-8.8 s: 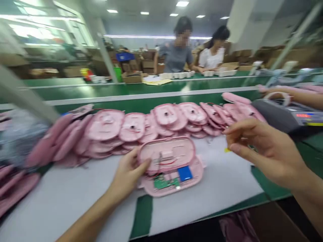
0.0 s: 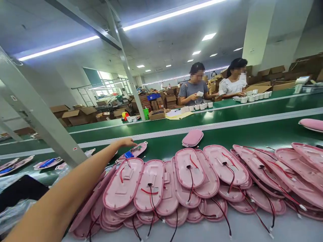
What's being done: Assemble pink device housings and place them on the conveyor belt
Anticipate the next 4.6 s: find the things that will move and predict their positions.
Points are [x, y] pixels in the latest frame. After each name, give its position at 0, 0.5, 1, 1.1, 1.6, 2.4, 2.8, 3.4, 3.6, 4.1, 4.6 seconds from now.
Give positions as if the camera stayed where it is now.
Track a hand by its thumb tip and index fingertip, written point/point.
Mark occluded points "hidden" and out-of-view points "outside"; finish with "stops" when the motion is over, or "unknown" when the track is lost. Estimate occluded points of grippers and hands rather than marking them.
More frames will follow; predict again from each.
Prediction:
pink housing base with battery: [132, 153] [135, 130] outside outside outside outside stops
pink housing lid with wires: [189, 167] [189, 167] [197, 168] [197, 167] outside outside outside outside outside outside outside
yellow tape piece: hidden hidden hidden hidden [170, 194] outside outside outside outside outside hidden
left hand: [138, 144]/[135, 145] [133, 129]/[130, 126] outside outside outside outside outside outside outside outside outside

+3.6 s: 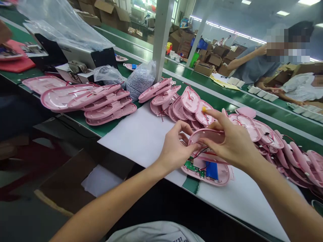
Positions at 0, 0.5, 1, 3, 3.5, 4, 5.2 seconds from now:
pink housing base with battery: [206, 169] [206, 169] [206, 169] [210, 107] [216, 105] stops
pink housing lid with wires: [209, 142] [209, 140] [208, 137] [212, 103] [218, 101] stops
pink housing base with battery: hidden hidden hidden [165, 85] [193, 66] [226, 177] [228, 177]
pink housing lid with wires: hidden hidden hidden hidden hidden [249, 119] [240, 92]
left hand: [206, 144]/[191, 134] [198, 140]/[195, 137] [197, 139]/[193, 136] unknown
right hand: [207, 141]/[208, 113] [205, 138]/[208, 117] [205, 139]/[204, 140] [196, 92]/[205, 91] [204, 57]/[204, 60] [206, 156]/[198, 156] [251, 86]/[250, 84]

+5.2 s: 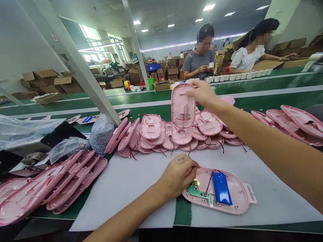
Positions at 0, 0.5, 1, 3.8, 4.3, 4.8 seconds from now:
pink housing lid with wires: [183, 106] [221, 149] [222, 150] hidden [202, 156] [203, 158]
left hand: [194, 168]/[199, 169] [193, 173]/[196, 171] [197, 176]/[201, 175] unknown
right hand: [187, 97]/[187, 94] [222, 133]/[221, 129] [236, 149]/[240, 141] outside [198, 158]/[197, 161] [197, 160]/[200, 159]

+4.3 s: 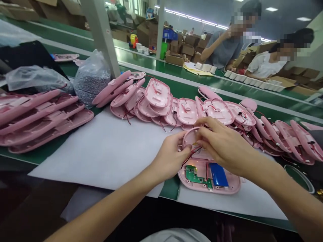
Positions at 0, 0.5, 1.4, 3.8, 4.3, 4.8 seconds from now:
pink housing lid with wires: [202, 140] [203, 142] [197, 147] [193, 91] stops
pink housing base with battery: hidden hidden hidden hidden [168, 154] [192, 168]
pink housing lid with wires: hidden hidden hidden [154, 102] [154, 102] [168, 82]
right hand: [202, 139]/[200, 142] [199, 141]/[202, 142] [209, 136]/[211, 131] unknown

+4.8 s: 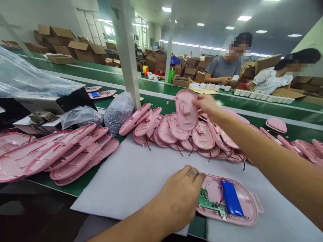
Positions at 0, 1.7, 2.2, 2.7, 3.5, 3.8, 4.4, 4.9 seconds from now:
pink housing lid with wires: [186, 110] [242, 160] [222, 160] [209, 161] [212, 167] [211, 167] [214, 165] [211, 175]
yellow tape piece: hidden hidden hidden outside hidden hidden [204, 162] [204, 172]
right hand: [192, 105]/[194, 106] [280, 162]/[273, 149] outside outside [210, 166]/[211, 168] [210, 165]/[209, 166] [209, 159]/[217, 151] [212, 167]/[215, 165]

